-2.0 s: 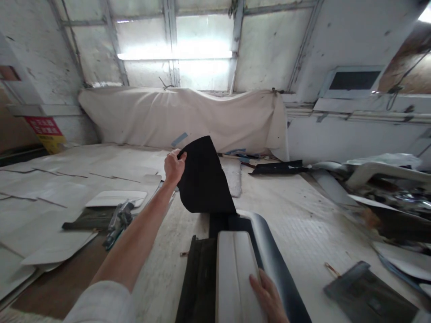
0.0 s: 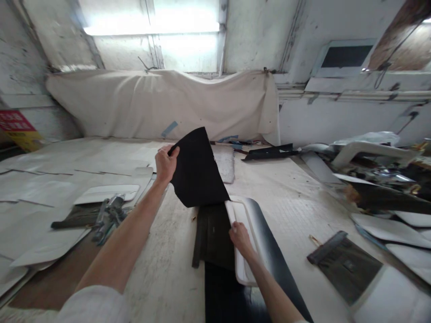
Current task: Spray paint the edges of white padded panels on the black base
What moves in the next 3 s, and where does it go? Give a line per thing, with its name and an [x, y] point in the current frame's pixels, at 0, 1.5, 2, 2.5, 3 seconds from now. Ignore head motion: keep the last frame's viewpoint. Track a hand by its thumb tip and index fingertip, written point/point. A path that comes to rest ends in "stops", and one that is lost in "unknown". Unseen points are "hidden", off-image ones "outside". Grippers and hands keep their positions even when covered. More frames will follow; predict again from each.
black masking sheet with cutout: [199, 170] hidden [234, 268] [239, 273] [243, 278]
right hand: [234, 231]/[231, 226] [241, 232]/[242, 234] [234, 233]/[233, 229] [240, 242]/[234, 235] [245, 252]/[240, 243]

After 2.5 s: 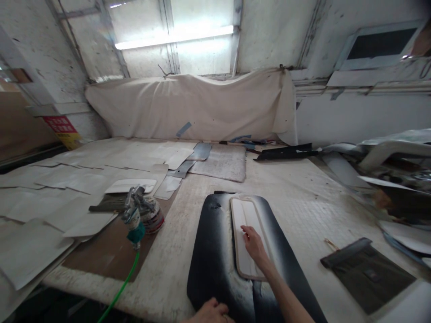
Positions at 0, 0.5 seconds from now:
right hand: [247, 234]/[241, 228] [251, 243]/[247, 235]

